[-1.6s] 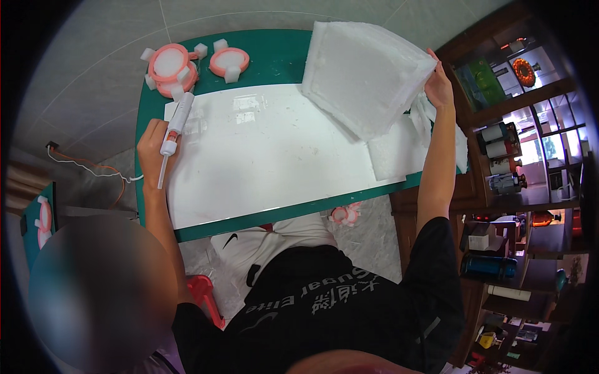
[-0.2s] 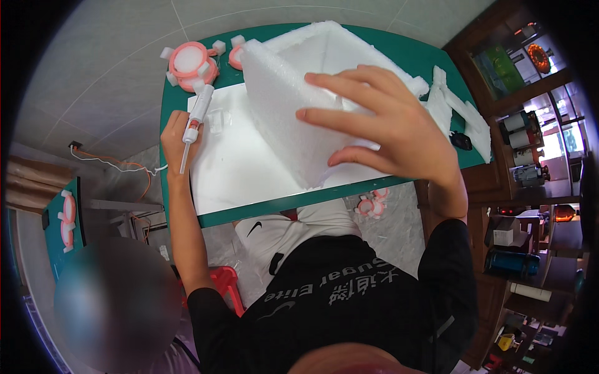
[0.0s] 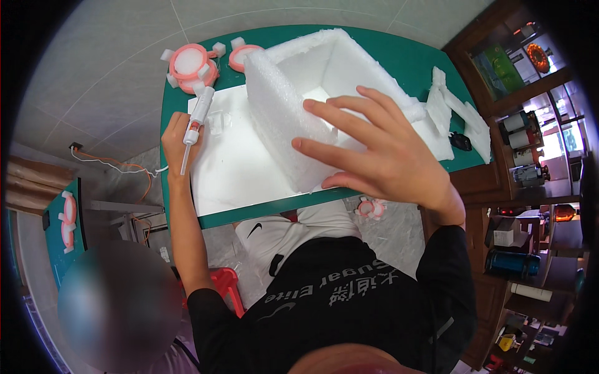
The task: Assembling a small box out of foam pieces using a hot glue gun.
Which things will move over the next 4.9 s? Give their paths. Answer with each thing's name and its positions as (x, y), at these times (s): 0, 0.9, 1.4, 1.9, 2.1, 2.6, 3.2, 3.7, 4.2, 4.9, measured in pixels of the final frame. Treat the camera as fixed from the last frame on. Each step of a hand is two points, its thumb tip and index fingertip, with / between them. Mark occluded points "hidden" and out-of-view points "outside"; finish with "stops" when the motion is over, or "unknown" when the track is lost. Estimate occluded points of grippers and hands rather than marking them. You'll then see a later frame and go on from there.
white foam box: (323, 98) (328, 104) (337, 106) (332, 107) (329, 108) (328, 119) (319, 122) (304, 124) (282, 115) (281, 110)
white hot glue gun: (198, 116) (197, 118) (193, 118) (191, 120) (190, 119) (164, 136) (104, 165) (141, 197) (166, 215) (159, 211)
left hand: (199, 125)/(192, 121) (197, 127)/(189, 122) (197, 127)/(189, 122) (195, 126)/(189, 123) (196, 124)/(189, 122) (186, 121)/(178, 124) (120, 165)/(119, 159) (157, 198)/(151, 189) (179, 213)/(173, 206) (171, 209)/(167, 208)
right hand: (333, 182)/(301, 146) (355, 183)/(349, 108) (413, 144)/(402, 83) (384, 142)/(384, 96) (380, 139)/(383, 96) (371, 161)/(375, 112) (361, 167)/(371, 110) (345, 181)/(364, 122) (320, 183)/(344, 137) (373, 76)/(367, 35)

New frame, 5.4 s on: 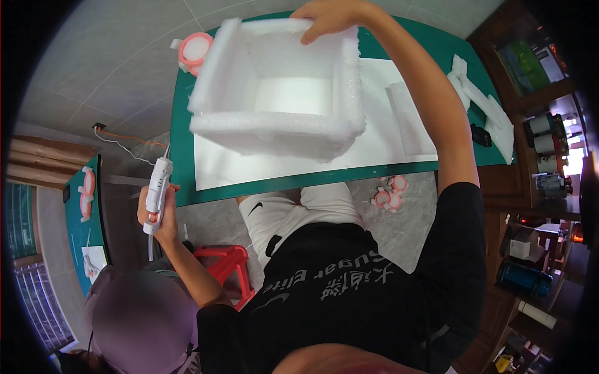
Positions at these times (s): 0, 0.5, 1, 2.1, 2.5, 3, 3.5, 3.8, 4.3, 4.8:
white foam box: (279, 89) (334, 74) (318, 76) (314, 75) (316, 76) (319, 75) (317, 73) (314, 73) (310, 75) (306, 75)
white hot glue gun: (158, 191) (180, 180) (233, 178) (273, 165) (273, 166) (279, 163) (279, 164) (280, 165) stops
left hand: (170, 188)/(167, 184) (188, 174)/(185, 169) (235, 182)/(228, 170) (267, 175)/(260, 154) (270, 175)/(260, 154) (273, 171)/(262, 155) (270, 170)/(261, 157) (271, 169)/(261, 159) stops
right hand: (307, 46)/(294, 28) (380, 52)/(387, 22) (354, 138)/(304, 100) (341, 126)/(298, 103) (343, 127)/(298, 103) (352, 129)/(303, 102) (352, 128)/(304, 103) (352, 130)/(306, 102) (353, 130)/(312, 101) (347, 135)/(310, 100)

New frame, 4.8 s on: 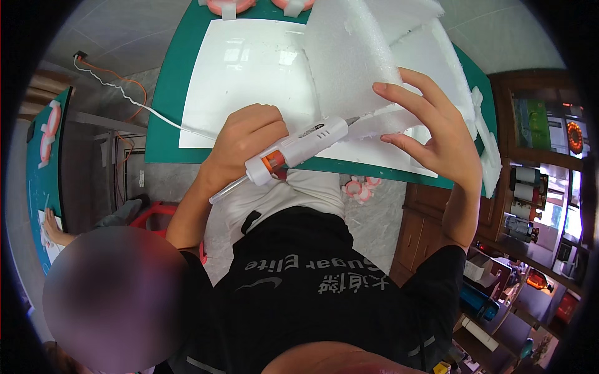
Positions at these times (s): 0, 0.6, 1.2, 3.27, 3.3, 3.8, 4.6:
white hot glue gun: (300, 148) (288, 145) (274, 132) (291, 140) (292, 140) (285, 138) (283, 135)
left hand: (285, 148)/(279, 135) (281, 153)/(277, 132) (271, 138)/(266, 120) (275, 148)/(274, 134) (275, 148)/(274, 134) (270, 147)/(269, 132) (267, 143)/(265, 130)
right hand: (389, 138)/(376, 91) (385, 137)/(383, 88) (386, 133)/(383, 91) (386, 135)/(388, 87) stops

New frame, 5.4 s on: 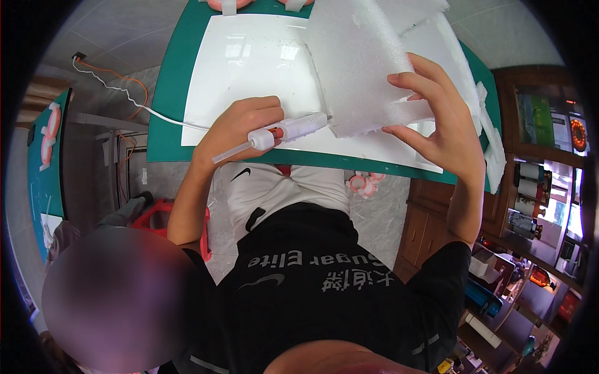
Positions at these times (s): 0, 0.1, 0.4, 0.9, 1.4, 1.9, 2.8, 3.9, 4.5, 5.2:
white foam box: (387, 61) (386, 61) (386, 62) (387, 64) (390, 60) (393, 48) (412, 52) (405, 54) (414, 61) (413, 60)
white hot glue gun: (289, 130) (289, 130) (289, 129) (282, 133) (263, 124) (241, 98) (214, 15) (215, 27) stops
left hand: (276, 140)/(273, 126) (275, 140)/(273, 125) (278, 136)/(271, 125) (266, 145)/(266, 128) (249, 138)/(245, 120) (230, 117)/(227, 100) (223, 20)/(213, 19) (216, 34)/(208, 31) stops
right hand: (391, 126)/(388, 80) (390, 126)/(390, 79) (391, 126)/(389, 80) (391, 124)/(387, 80) (392, 122)/(388, 56) (392, 125)/(388, 56) (386, 129)/(385, 58) (387, 131)/(392, 58) (382, 124)/(383, 58) (383, 124)/(377, 70)

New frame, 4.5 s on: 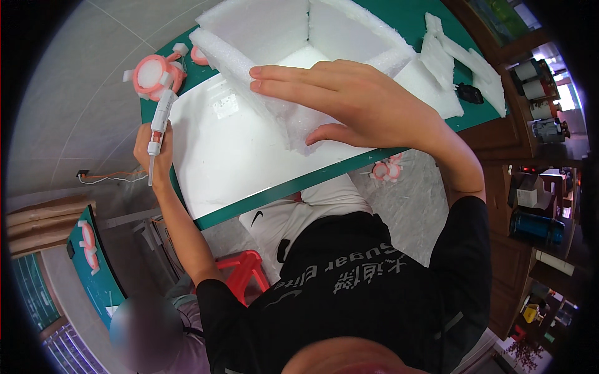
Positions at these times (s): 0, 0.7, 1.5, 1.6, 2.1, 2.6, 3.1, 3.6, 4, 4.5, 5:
white foam box: (299, 61) (297, 60) (289, 64) (289, 65) (289, 63) (289, 65) (287, 65) (289, 65) (291, 64) (297, 66) (297, 66)
white hot glue gun: (161, 120) (164, 118) (205, 191) (217, 195) (248, 178) (253, 178) (252, 177) (249, 179) stops
left hand: (167, 122)/(159, 127) (170, 123)/(161, 125) (205, 184)/(194, 176) (219, 194)/(206, 181) (241, 185)/(231, 172) (245, 185)/(236, 169) (245, 183)/(235, 169) (245, 183)/(231, 169) (240, 180)/(226, 168) (238, 179)/(225, 168) (235, 183)/(221, 172)
right hand: (318, 132)/(260, 89) (318, 132)/(265, 100) (321, 133)/(264, 95) stops

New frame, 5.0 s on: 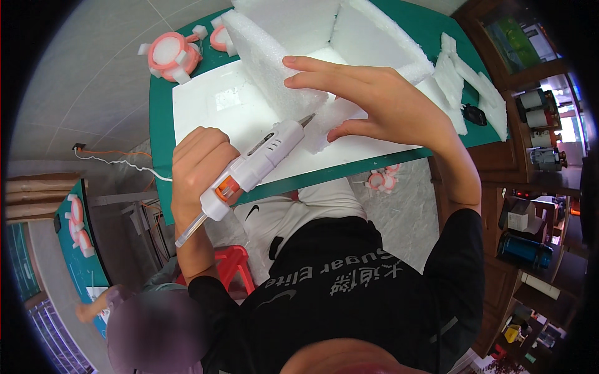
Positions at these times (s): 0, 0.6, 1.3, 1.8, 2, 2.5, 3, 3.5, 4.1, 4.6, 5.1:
white foam box: (326, 64) (324, 62) (325, 63) (325, 62) (326, 64) (320, 63) (298, 72) (293, 82) (292, 79) (309, 72) (326, 63)
white hot glue gun: (256, 165) (256, 167) (258, 170) (229, 166) (220, 161) (212, 151) (233, 166) (262, 170) (222, 141) (222, 128) (219, 125)
left hand: (245, 170)/(232, 157) (248, 174)/(233, 159) (248, 174)/(236, 161) (226, 168)/(219, 157) (217, 161)/(212, 153) (214, 157)/(205, 146) (228, 173)/(219, 159) (252, 177)/(245, 164) (221, 154)/(213, 143) (208, 153)/(207, 133) (242, 157)/(230, 136)
right hand: (333, 126)/(293, 85) (337, 130)/(291, 83) (336, 130)/(292, 84) (336, 129)/(294, 86) (336, 129)/(294, 88) (339, 132)/(287, 97) (341, 130)/(304, 80) (344, 133)/(309, 68) (340, 133)/(303, 64) (336, 130)/(296, 69) (336, 130)/(294, 70)

